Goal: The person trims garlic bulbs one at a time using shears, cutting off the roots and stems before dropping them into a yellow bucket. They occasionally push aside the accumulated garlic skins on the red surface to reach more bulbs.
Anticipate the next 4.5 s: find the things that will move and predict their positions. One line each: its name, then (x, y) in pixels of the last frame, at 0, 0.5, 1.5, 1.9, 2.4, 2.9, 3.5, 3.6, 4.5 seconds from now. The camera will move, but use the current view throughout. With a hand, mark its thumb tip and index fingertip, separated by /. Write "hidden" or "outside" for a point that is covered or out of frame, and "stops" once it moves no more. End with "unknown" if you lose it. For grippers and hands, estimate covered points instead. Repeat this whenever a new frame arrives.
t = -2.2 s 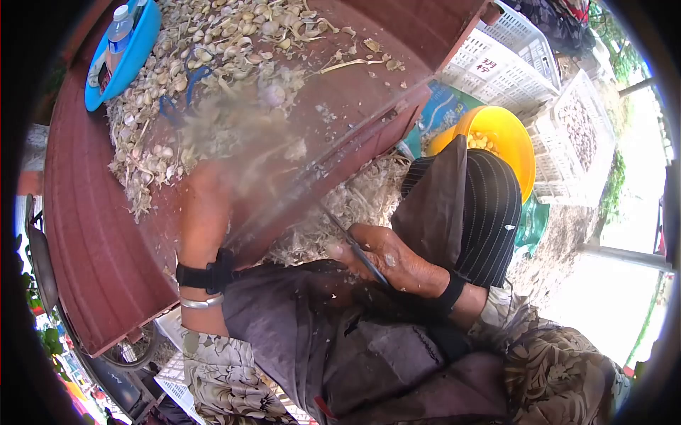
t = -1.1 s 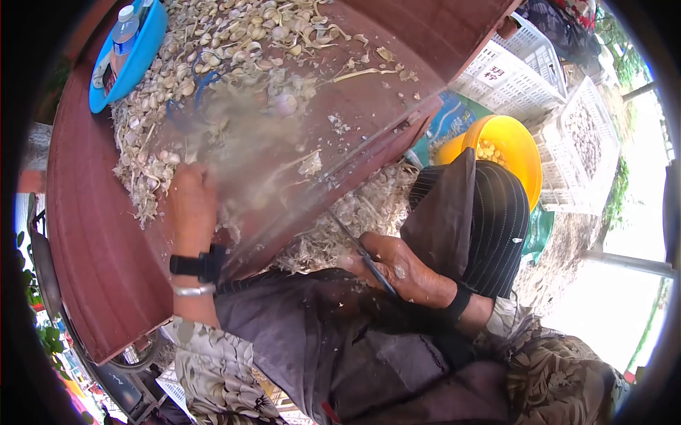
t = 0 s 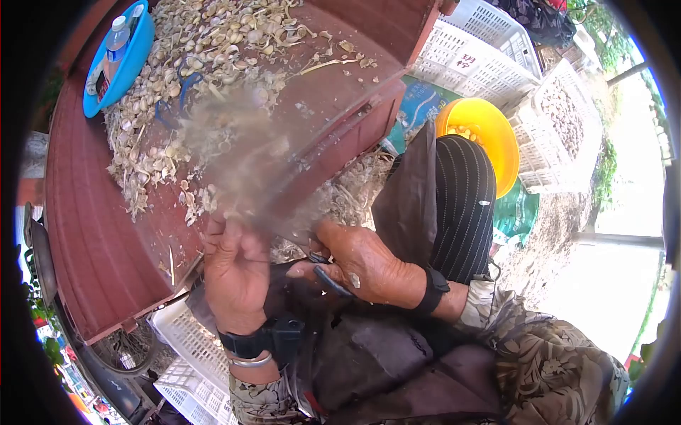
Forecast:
large dark metal shears: (298, 244) (306, 244) (318, 259) (304, 251) (338, 230) (340, 216) (335, 219) (331, 222) (319, 216)
small pale garlic bulb: (221, 211) (233, 216) (241, 231) (241, 234) (171, 335) hidden hidden hidden hidden
left hand: (232, 226)/(225, 206) (233, 232)/(230, 216) (236, 241)/(230, 226) (238, 246)/(230, 233) (171, 339)/(166, 328) (252, 121)/(254, 115) (184, 333)/(180, 325) (182, 289)/(185, 277) (213, 205)/(211, 194)
right hand: (299, 274)/(328, 249) (306, 275)/(333, 238) (302, 285)/(328, 277) (309, 284)/(331, 250) (314, 235)/(338, 249) (318, 226)/(343, 224) (316, 228)/(347, 231) (312, 234)/(341, 233) (311, 240)/(340, 223)

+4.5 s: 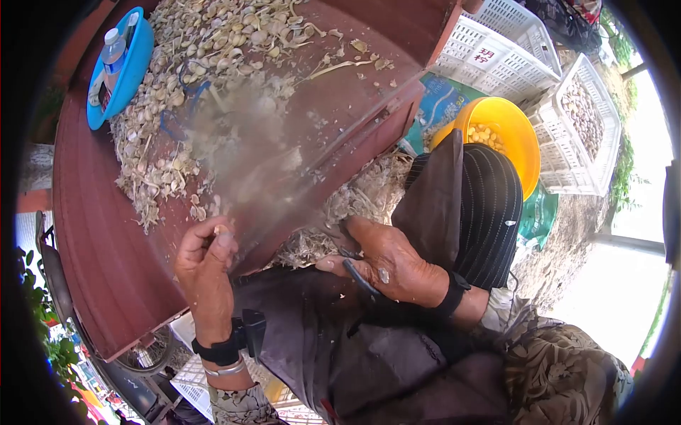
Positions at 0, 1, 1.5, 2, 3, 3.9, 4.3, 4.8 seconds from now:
large dark metal shears: (335, 240) (349, 229) (354, 225) (343, 227) (365, 221) (435, 190) (352, 183) (373, 162)
small pale garlic bulb: hidden hidden hidden (177, 182) (340, 266) hidden hidden hidden
left hand: (223, 232)/(221, 218) (192, 276)/(187, 261) (201, 248)/(197, 238) (173, 188)/(171, 177) (327, 292)/(326, 266) (181, 293)/(180, 292) (181, 243)/(184, 235) (204, 133)/(208, 121)
right hand: (327, 268)/(357, 245) (334, 248)/(358, 253) (341, 243)/(370, 250) (329, 250)/(363, 249) (339, 268)/(346, 276) (397, 253)/(404, 229) (332, 219)/(343, 206) (356, 189)/(366, 188)

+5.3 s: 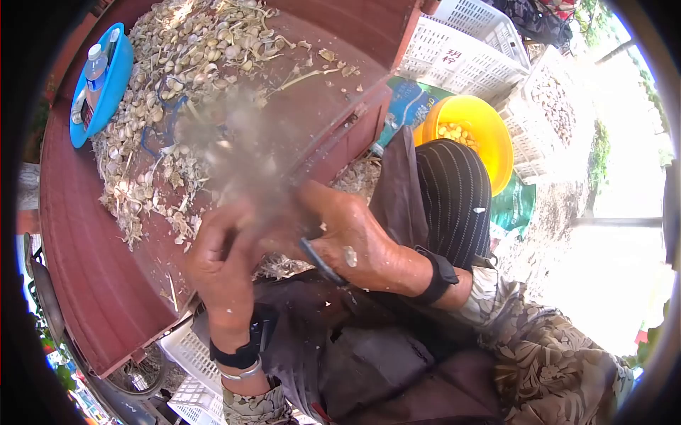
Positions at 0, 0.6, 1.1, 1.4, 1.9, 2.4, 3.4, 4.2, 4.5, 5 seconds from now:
large dark metal shears: (296, 212) (335, 207) (337, 231) (354, 199) (326, 237) (324, 272) (344, 260) (584, 142) (441, 166) (336, 38)
small tan garlic bulb: (251, 216) (268, 273) (292, 266) (286, 272) (289, 274) (260, 274) (313, 280) (227, 215) (383, 213) (312, 224)
left hand: (250, 231)/(243, 210) (269, 286)/(263, 252) (274, 274)/(277, 240) (275, 287)/(267, 247) (287, 285)/(271, 256) (257, 296)/(246, 264) (313, 294)/(295, 277) (216, 222)/(218, 209) (398, 223)/(385, 189) (301, 227)/(308, 212)
right hand: (279, 243)/(301, 216) (312, 261)/(323, 253) (316, 272)/(321, 276) (333, 237)/(334, 247) (320, 279)/(322, 269) (338, 300)/(363, 261) (318, 292)/(332, 268) (547, 142)/(536, 158) (408, 205)/(401, 213) (306, 67)/(300, 81)

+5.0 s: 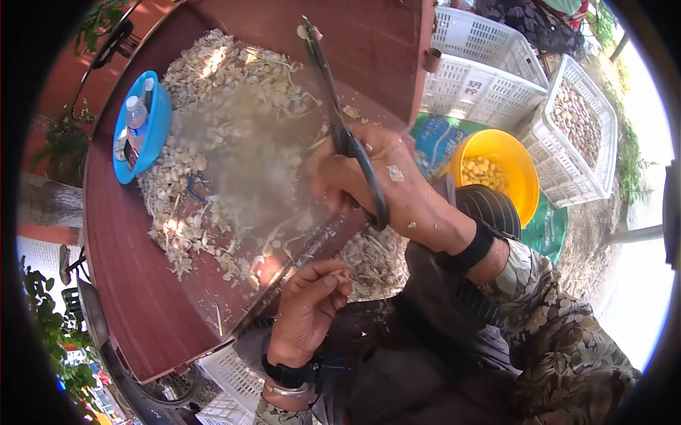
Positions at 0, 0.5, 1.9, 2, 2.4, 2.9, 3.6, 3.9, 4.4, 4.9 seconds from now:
large dark metal shears: (343, 133) (362, 135) (333, 170) (327, 179) (308, 211) (301, 256) (310, 317) (290, 321) (300, 260) (295, 273)
small pale garlic bulb: hidden hidden (274, 187) (302, 200) (287, 240) (300, 283) hidden hidden hidden hidden
round purple-white garlic bulb: hidden hidden hidden hidden (225, 231) (225, 231) (225, 231) (225, 231) (219, 237) (246, 272)
left hand: (331, 279)/(338, 266) (167, 187)/(169, 179) (275, 188)/(275, 179) (298, 210)/(295, 194) (284, 242)/(285, 223) (298, 298)/(292, 265) (235, 369)/(232, 363) (223, 327)/(220, 318) (222, 238)/(215, 226) (254, 281)/(237, 264)
right hand: (321, 165)/(319, 172) (345, 166)/(348, 179) (330, 195)/(330, 188) (314, 197)/(327, 206) (299, 238)/(314, 244) (300, 289)/(308, 278) (315, 338)/(309, 329) (316, 322)/(312, 306) (304, 273)/(317, 249) (306, 294)/(320, 260)

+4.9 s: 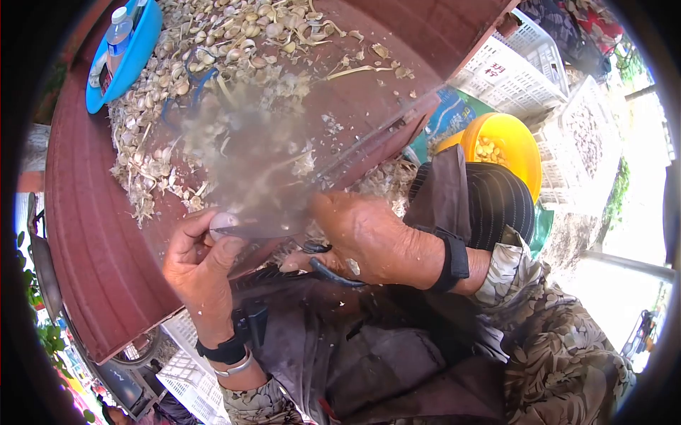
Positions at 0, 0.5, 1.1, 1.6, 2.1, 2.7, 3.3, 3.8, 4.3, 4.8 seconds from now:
large dark metal shears: (289, 231) (302, 214) (301, 226) (276, 270) (286, 274) (276, 257) (278, 240) (279, 218) (283, 218) (310, 199)
round purple-white garlic bulb: (223, 225) (223, 228) (204, 260) (199, 312) (186, 354) hidden hidden hidden hidden hidden
small pale garlic bulb: hidden hidden hidden hidden hidden hidden hidden hidden (177, 168) (260, 224)
left hand: (234, 239)/(212, 213) (220, 247)/(212, 211) (195, 282)/(198, 244) (187, 324)/(193, 302) (176, 365)/(176, 349) (140, 174)/(141, 161) (156, 157)/(155, 154) (157, 161)/(158, 157) (183, 166)/(182, 161) (280, 231)/(279, 208)
right hand: (301, 261)/(322, 217) (299, 243)/(329, 208) (321, 234)/(333, 221) (295, 295)/(308, 246) (300, 304)/(301, 250) (286, 291)/(299, 237) (294, 269)/(306, 224) (293, 253)/(307, 213) (301, 244)/(306, 204) (289, 220)/(307, 221)

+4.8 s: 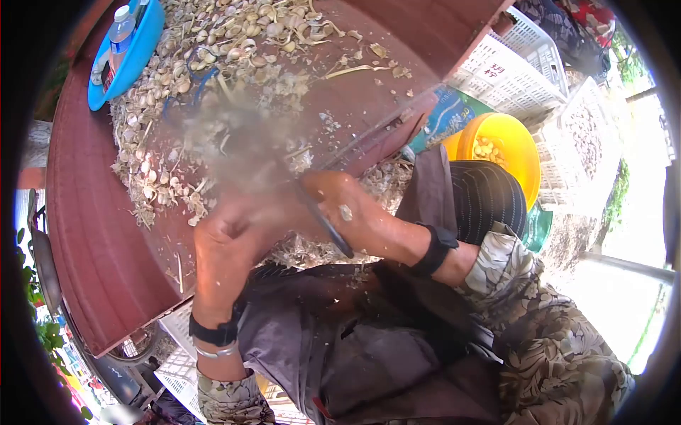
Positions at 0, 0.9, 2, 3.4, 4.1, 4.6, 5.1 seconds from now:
large dark metal shears: (301, 191) (287, 231) (287, 202) (278, 232) (295, 198) (286, 199) (287, 189)
small pale garlic bulb: (253, 216) (218, 251) hidden hidden hidden hidden hidden
small cream garlic bulb: hidden hidden (162, 193) (212, 242) (209, 243) hidden hidden
left hand: (272, 223)/(272, 201) (233, 247)/(222, 229) (159, 196)/(156, 190) (219, 244)/(222, 218) (213, 243)/(218, 229) (160, 310)/(157, 295) (162, 180)/(163, 173)
right hand: (280, 211)/(298, 213) (309, 258)/(321, 214) (287, 232)/(311, 212) (302, 252)/(312, 217) (267, 212)/(301, 224) (273, 222)/(290, 228) (271, 217)/(292, 212)

